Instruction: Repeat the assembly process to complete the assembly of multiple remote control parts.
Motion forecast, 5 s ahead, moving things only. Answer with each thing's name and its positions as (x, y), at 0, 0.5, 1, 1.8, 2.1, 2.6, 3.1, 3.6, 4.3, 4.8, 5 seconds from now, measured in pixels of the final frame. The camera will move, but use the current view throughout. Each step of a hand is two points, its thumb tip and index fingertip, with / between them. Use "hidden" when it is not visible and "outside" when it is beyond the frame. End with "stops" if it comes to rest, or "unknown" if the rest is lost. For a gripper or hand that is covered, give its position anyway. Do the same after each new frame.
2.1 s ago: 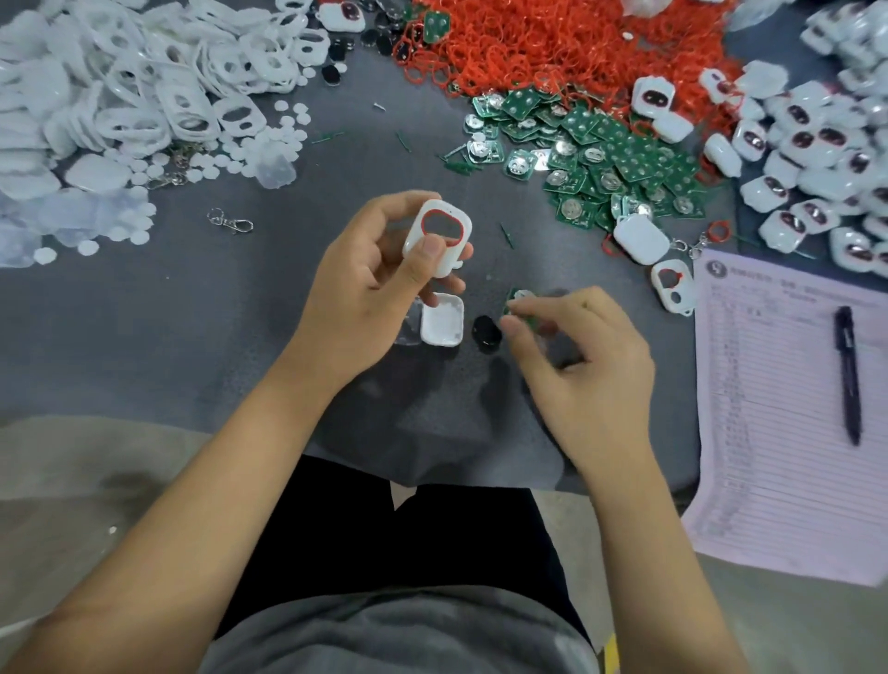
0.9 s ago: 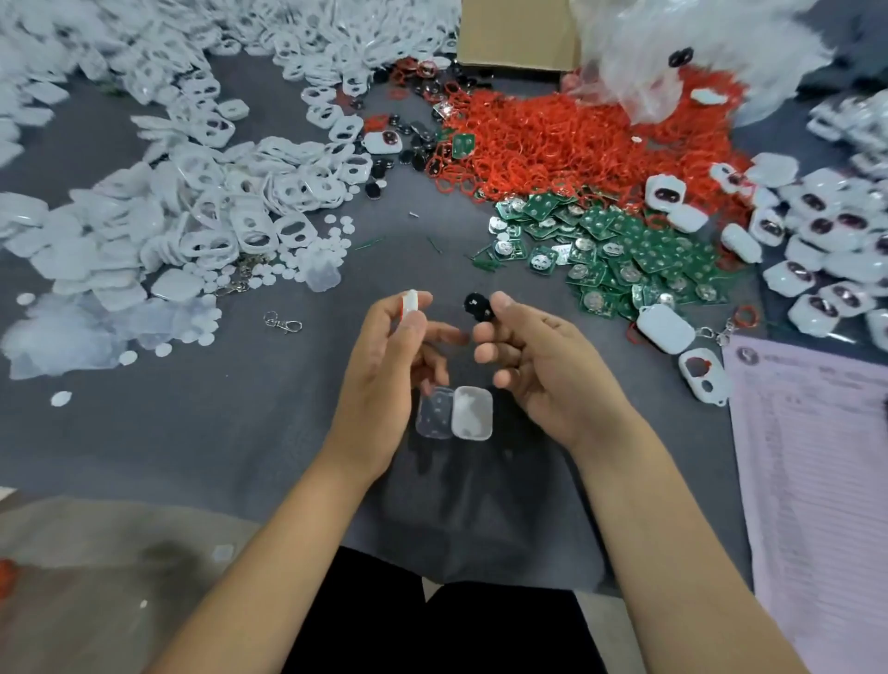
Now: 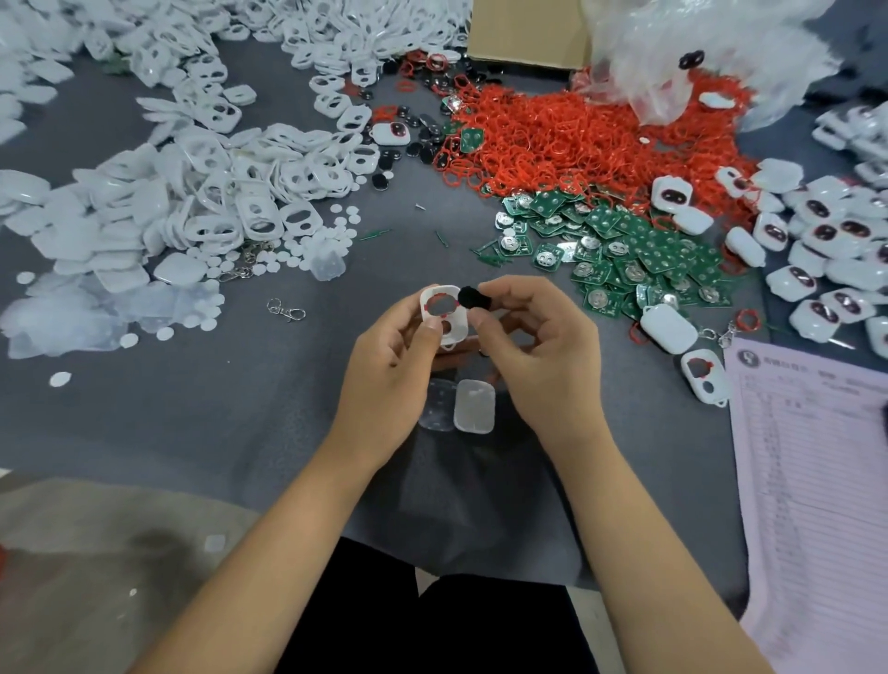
white front shell with red-rimmed opening: (445, 315) (454, 322) (451, 322) (456, 330) (460, 335) (455, 350) (448, 344) (446, 336) (443, 326) (439, 319) (438, 314)
black oval lens: (475, 297) (455, 310) (452, 310) (451, 318) (454, 323) (450, 335) (451, 335) (447, 323) (439, 313) (430, 307) (424, 310)
small white round button: (486, 350) (486, 350) (486, 350) (486, 350) (486, 350) (486, 350) (486, 350) (486, 350) (486, 350) (488, 331) (489, 323)
left hand: (432, 319)/(455, 296) (438, 324)/(462, 299) (439, 317)/(459, 302) (443, 318)/(462, 313) (447, 321)/(467, 309) (462, 333)/(467, 339) (446, 328)/(467, 331) (437, 324)/(462, 316) (436, 311)/(448, 303) (430, 307)/(430, 305) (423, 311)/(415, 306)
right hand: (478, 316)/(484, 292) (466, 323)/(464, 298) (471, 322)/(469, 301) (473, 311)/(462, 303) (473, 316)/(465, 312) (617, 339)/(598, 343) (591, 373)/(577, 376) (541, 372)/(543, 359) (555, 361)/(548, 353) (479, 346)/(482, 340) (490, 351)/(514, 361)

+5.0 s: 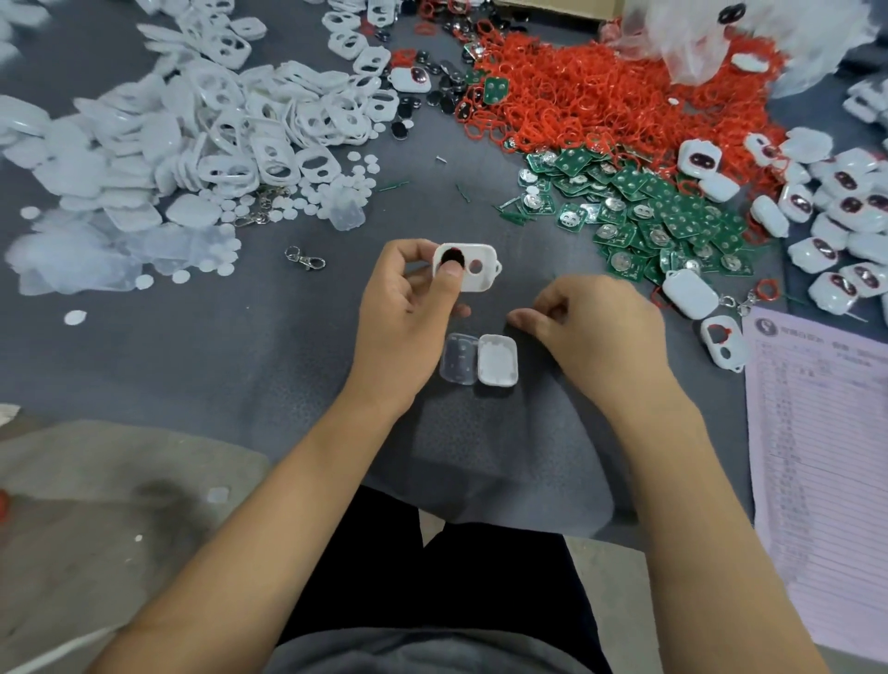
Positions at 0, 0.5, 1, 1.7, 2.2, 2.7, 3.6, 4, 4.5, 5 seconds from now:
white front shell with red-rimmed opening: (466, 267) (469, 260) (478, 275) (486, 275) (489, 280) (488, 279) (488, 281) (476, 280) (483, 277) (487, 275)
black oval lens: (452, 261) (455, 262) (465, 274) (472, 275) (475, 280) (475, 279) (474, 279) (461, 274) (469, 273) (474, 276)
small white round button: (519, 278) (523, 256) (526, 272) (496, 280) hidden hidden hidden (487, 282) (496, 279) (498, 278)
left hand: (451, 263)/(443, 257) (453, 268)/(466, 257) (464, 277)/(475, 265) (473, 286)/(489, 275) (480, 287)/(494, 276) (475, 287)/(492, 282) (486, 280)/(495, 275) (468, 278)/(488, 271) (469, 276)/(500, 270) (462, 270)/(501, 271)
right hand: (513, 309)/(536, 320) (522, 265)/(525, 243) (535, 271)/(532, 256) (508, 278)/(506, 277) (509, 283)/(512, 293) (510, 272)/(519, 291) (507, 280)/(508, 267) (515, 279)/(500, 258) (638, 317)/(613, 308) (571, 361)/(593, 351)

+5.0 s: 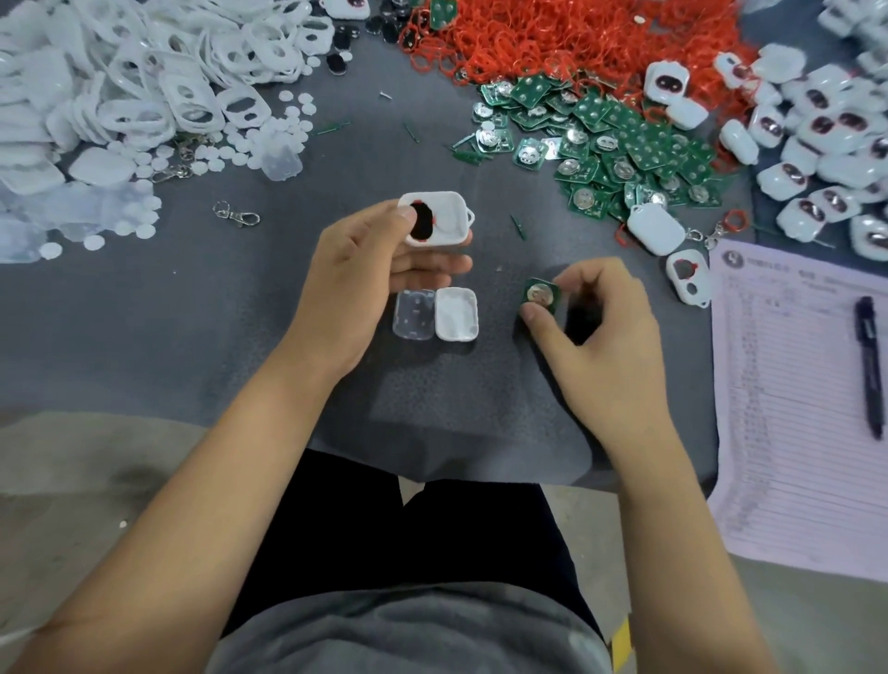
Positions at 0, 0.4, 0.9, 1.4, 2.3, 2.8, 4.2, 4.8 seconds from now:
white front shell with red-rimmed opening: (434, 218) (435, 218) (387, 192) (390, 195) (461, 234) (470, 243) (450, 241) (450, 241)
black oval lens: (420, 221) (419, 220) (372, 200) (377, 200) (443, 234) hidden hidden hidden
small white round button: (444, 220) (445, 220) (395, 190) (400, 192) hidden hidden hidden hidden
translucent plastic insert: (413, 314) (413, 314) (413, 314) (415, 304) (460, 238) (464, 240) (445, 238) (446, 240)
green circuit board with coin battery: (541, 295) (522, 205) hidden hidden hidden hidden (507, 261) (507, 261)
left hand: (405, 214)/(450, 214) (395, 213)/(455, 209) (344, 193)/(397, 190) (354, 197)/(401, 191) (426, 232)/(475, 221) (432, 239)/(482, 233) (438, 245)/(464, 236) (436, 248)/(461, 237)
right hand: (531, 307)/(553, 295) (524, 207)/(521, 219) (442, 261)/(458, 245) (439, 286)/(443, 283) (506, 222)/(494, 211) (507, 227)/(497, 219) (471, 245)/(472, 221) (484, 231)/(489, 208)

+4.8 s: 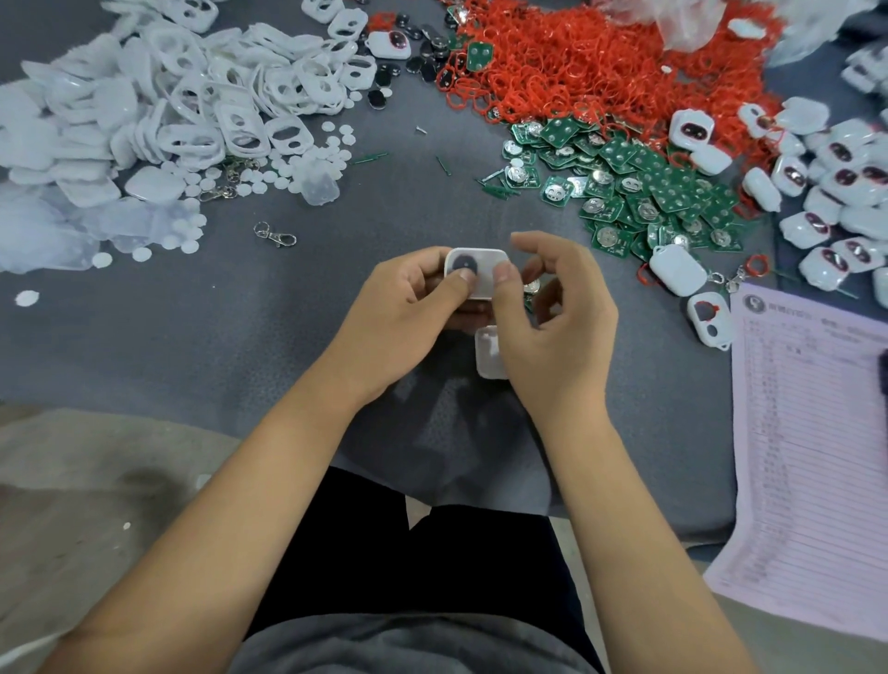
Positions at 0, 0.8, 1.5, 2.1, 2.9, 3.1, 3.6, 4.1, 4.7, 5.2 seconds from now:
translucent plastic insert: (476, 272) (481, 270) (477, 263) (462, 261) hidden hidden hidden hidden hidden hidden
green circuit board with coin battery: (531, 293) (531, 293) (551, 280) (495, 264) (477, 263) (477, 266) (476, 268) (478, 272) stops
left hand: (462, 278)/(487, 268) (457, 257)/(491, 267) (437, 255)/(485, 258) (440, 254)/(484, 248) (441, 251)/(489, 246) (442, 253)/(489, 249) (441, 256)/(488, 259) (446, 259)/(494, 261) (457, 270)/(485, 259) (470, 286)/(496, 261)
right hand: (512, 265)/(517, 244) (585, 312)/(588, 286) (532, 280)/(545, 263) (503, 266)/(516, 237) (491, 271)/(500, 238) (489, 272)/(499, 241) (487, 271)/(495, 254) (492, 275)/(497, 262) (531, 260)/(527, 257) (507, 268)/(504, 256)

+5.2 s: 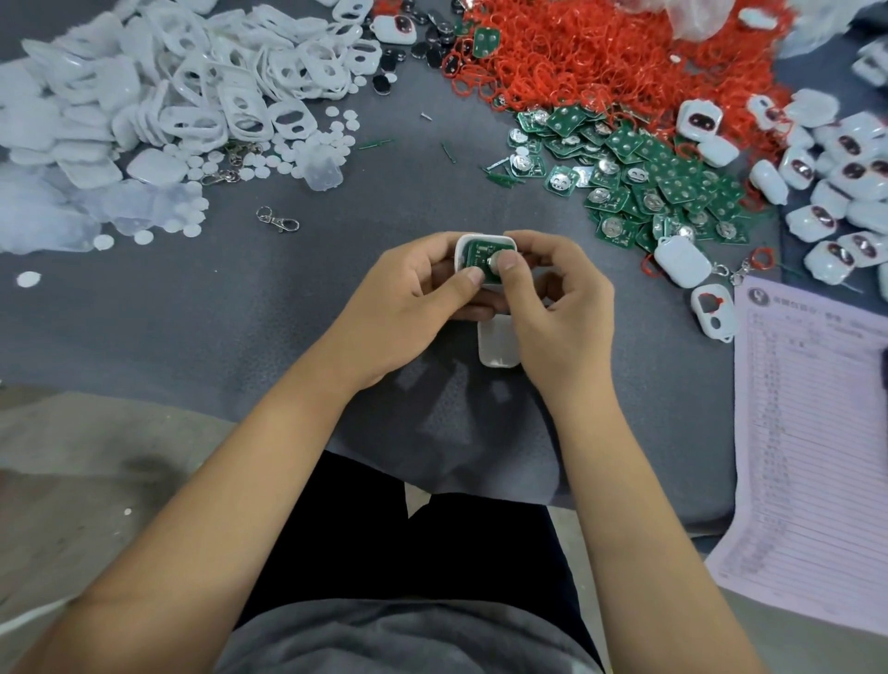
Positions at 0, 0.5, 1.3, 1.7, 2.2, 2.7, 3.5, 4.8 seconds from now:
green circuit board with coin battery: (486, 260) (486, 263) (489, 263) (484, 266) (484, 266) (485, 254) (540, 233) (483, 262)
left hand: (474, 274)/(500, 249) (456, 261)/(487, 250) (466, 279)/(492, 251) (470, 272)/(490, 253) (470, 273)/(492, 254) (453, 247)/(495, 240) (466, 260)/(498, 257) (452, 261)/(503, 252)
right hand: (511, 256)/(508, 244) (510, 256)/(513, 243) (514, 261)/(508, 247) (506, 263)/(505, 251) (506, 259)/(505, 247) (500, 262)/(508, 244) (544, 248)/(573, 224) (494, 266)/(503, 242)

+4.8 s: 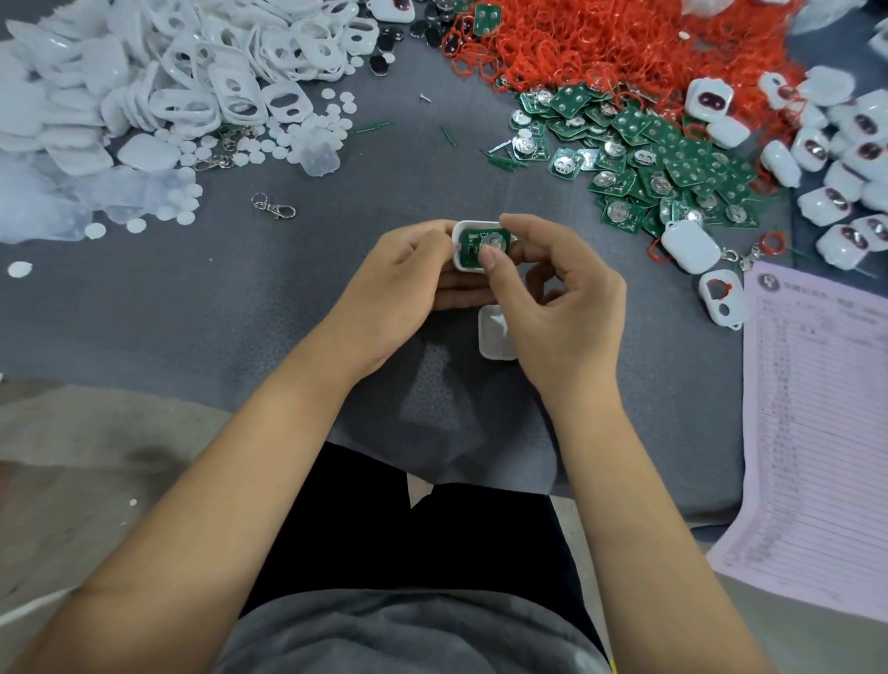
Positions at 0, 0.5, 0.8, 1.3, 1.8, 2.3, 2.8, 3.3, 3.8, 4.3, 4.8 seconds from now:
white front shell with red-rimmed opening: (481, 246) (482, 246) (478, 245) (475, 244) (485, 252) (482, 255) (474, 253) (477, 248) (467, 222) (474, 234) (468, 228)
green circuit board with coin battery: (484, 247) (483, 247) (482, 248) (476, 246) (485, 253) (484, 259) (473, 251) (473, 248) (467, 222) (473, 234) (467, 228)
white back cover: (498, 332) (498, 332) (498, 332) (498, 332) (498, 332) (498, 332) (498, 332) (498, 332) (498, 332) (528, 317) (567, 265)
left hand: (452, 247)/(505, 237) (448, 250)/(505, 239) (458, 239)/(497, 239) (459, 238)/(498, 236) (466, 242)/(498, 248) (469, 241)/(493, 249) (484, 256)/(490, 249) (492, 246)/(489, 243) (447, 245)/(470, 216) (450, 240)/(485, 228) (461, 228)/(477, 217)
right hand: (496, 252)/(505, 226) (491, 251)/(506, 224) (486, 252)/(504, 223) (512, 242)/(512, 224) (507, 254)/(505, 242) (505, 258)/(508, 242) (567, 236)/(541, 228) (565, 235)/(536, 233) (551, 260)/(537, 265) (520, 311)/(534, 319) (566, 287)/(572, 238)

